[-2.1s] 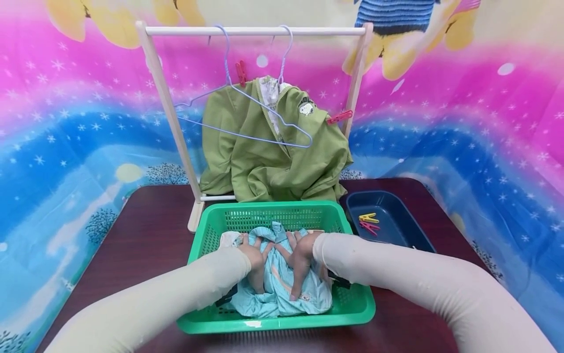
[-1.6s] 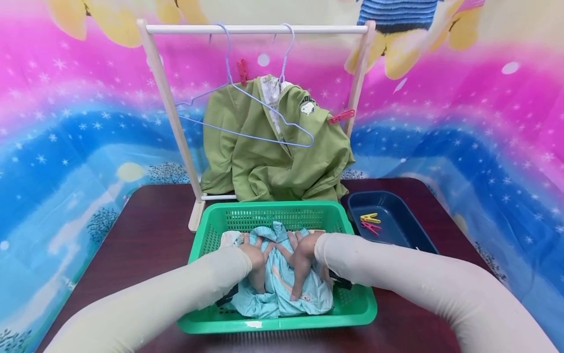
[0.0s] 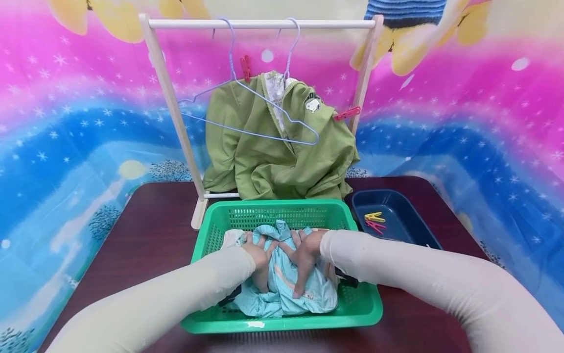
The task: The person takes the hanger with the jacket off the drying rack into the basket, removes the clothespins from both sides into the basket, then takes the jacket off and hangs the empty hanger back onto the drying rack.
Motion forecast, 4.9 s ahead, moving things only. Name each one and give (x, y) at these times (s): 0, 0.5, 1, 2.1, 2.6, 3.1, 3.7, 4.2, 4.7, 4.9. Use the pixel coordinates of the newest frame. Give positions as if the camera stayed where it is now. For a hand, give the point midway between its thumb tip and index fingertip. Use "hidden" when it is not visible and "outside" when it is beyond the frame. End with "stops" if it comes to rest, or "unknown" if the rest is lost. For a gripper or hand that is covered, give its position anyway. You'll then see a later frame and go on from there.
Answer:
left hand: (277, 269) (276, 264) (273, 249) (237, 190) (201, 154) (179, 136) (180, 113) (183, 121) stops
right hand: (286, 270) (289, 259) (294, 246) (322, 186) (345, 159) (353, 146) (355, 135) (348, 132) (335, 135) (334, 134)

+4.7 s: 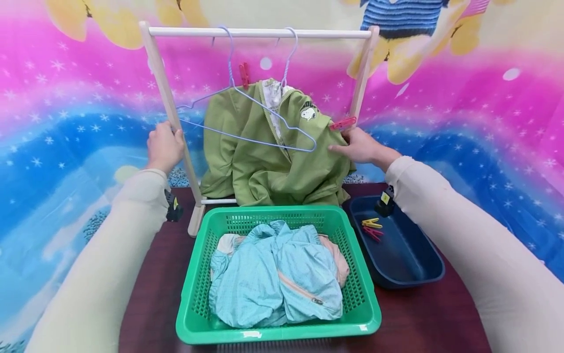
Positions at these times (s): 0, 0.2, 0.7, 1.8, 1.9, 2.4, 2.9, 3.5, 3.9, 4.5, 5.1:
green Snoopy jacket: (278, 152) (278, 151) (278, 153) (290, 148) (291, 148) (299, 156) (302, 164) (301, 170) (300, 176) (300, 182) (299, 185)
pale lavender hanger: (283, 86) (284, 86) (283, 86) (304, 75) (307, 75) (316, 88) (327, 109) (325, 130) (320, 141) (318, 153) (309, 159)
red clothespin: (343, 124) (343, 124) (342, 126) (368, 118) (373, 118) (386, 131) (394, 148) (393, 165) (389, 173) (390, 183) (382, 187)
red clothespin: (245, 76) (245, 75) (247, 75) (266, 62) (269, 61) (275, 71) (289, 90) (287, 107) (283, 125) (282, 138) (273, 156)
right hand: (333, 142) (331, 140) (326, 142) (343, 138) (347, 139) (363, 138) (371, 151) (372, 166) (373, 174) (379, 188) (374, 190)

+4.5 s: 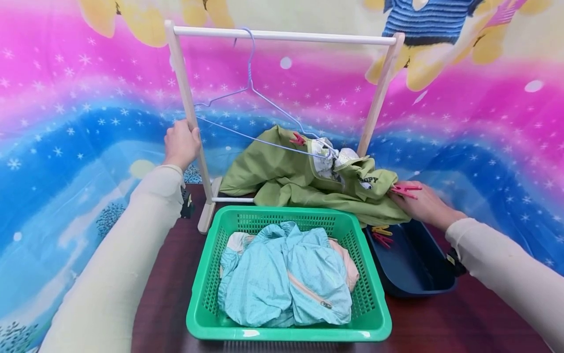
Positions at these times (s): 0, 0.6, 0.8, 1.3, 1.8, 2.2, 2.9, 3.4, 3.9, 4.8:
green Snoopy jacket: (313, 184) (312, 188) (311, 189) (306, 192) (299, 187) (292, 181) (291, 181) (291, 178) (295, 183) (294, 212)
pale lavender hanger: (333, 157) (324, 162) (321, 166) (309, 169) (301, 162) (300, 149) (301, 149) (299, 144) (302, 141) (297, 184)
red clothespin: (405, 190) (396, 194) (393, 194) (388, 189) (390, 185) (393, 180) (389, 180) (388, 172) (387, 170) (373, 205)
red clothespin: (298, 140) (288, 157) (281, 163) (263, 167) (245, 153) (237, 137) (240, 133) (235, 129) (237, 136) (243, 190)
left hand: (198, 128) (198, 128) (198, 128) (198, 128) (198, 129) (198, 129) (190, 109) (225, 140) (215, 166) (228, 217)
right hand: (392, 194) (387, 197) (385, 197) (374, 191) (366, 190) (366, 190) (364, 193) (362, 183) (366, 199) (365, 236)

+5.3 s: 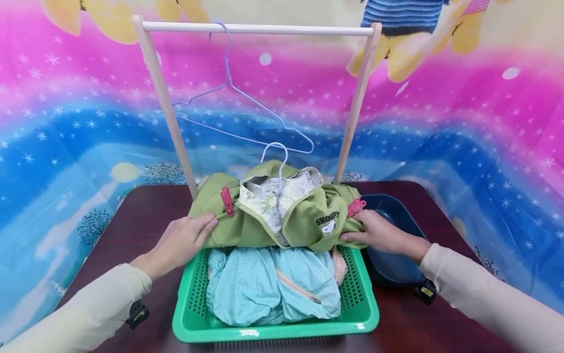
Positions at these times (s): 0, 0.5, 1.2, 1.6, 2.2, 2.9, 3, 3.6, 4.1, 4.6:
red clothespin: (356, 208) (355, 209) (357, 209) (356, 209) (356, 208) (360, 207) (361, 206) (374, 200) (381, 199) (384, 201)
right hand: (345, 238) (345, 241) (348, 240) (354, 209) (357, 205) (366, 203) (368, 202) (379, 197) (388, 195) (391, 200)

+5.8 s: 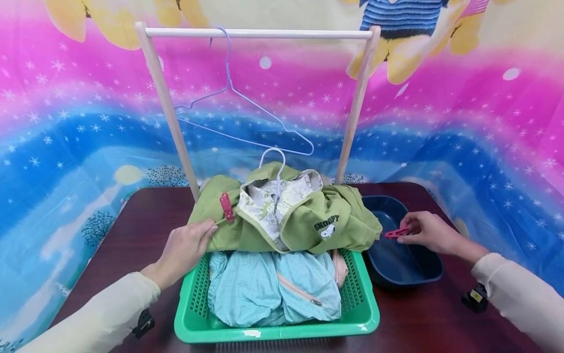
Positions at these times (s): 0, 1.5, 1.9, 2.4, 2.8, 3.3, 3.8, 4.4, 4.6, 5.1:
red clothespin: (397, 232) (390, 256) stops
left hand: (214, 234) (214, 234) (215, 234) (214, 234) (214, 233) (215, 234) (215, 233) (215, 236) (219, 237) (220, 245)
right hand: (403, 237) (398, 261) (396, 245) (379, 218) (359, 231) (359, 239) (357, 240) (358, 238) (355, 230) (328, 211)

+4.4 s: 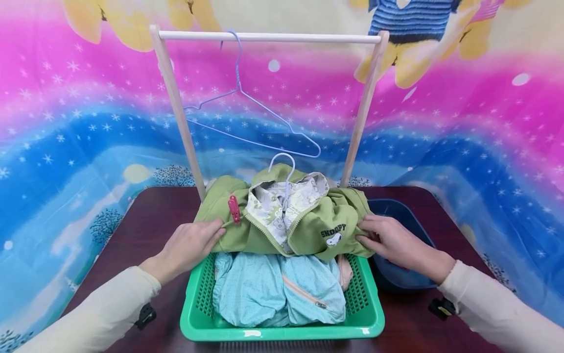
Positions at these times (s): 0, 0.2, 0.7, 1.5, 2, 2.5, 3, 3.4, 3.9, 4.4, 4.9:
pale lavender hanger: (287, 191) (287, 191) (288, 191) (288, 182) (289, 183) (289, 184) (289, 181) (293, 171) (283, 158) (278, 159) (287, 191)
red clothespin: (234, 209) (234, 209) (234, 209) (234, 209) (234, 210) (234, 209) (232, 206) (239, 199) (255, 195) (279, 187) (308, 180)
left hand: (221, 236) (225, 237) (226, 245) stops
right hand: (363, 241) (361, 234) (334, 213) (240, 211) (236, 211) (233, 213) (231, 205) (237, 202) (253, 194) (278, 182) (311, 177)

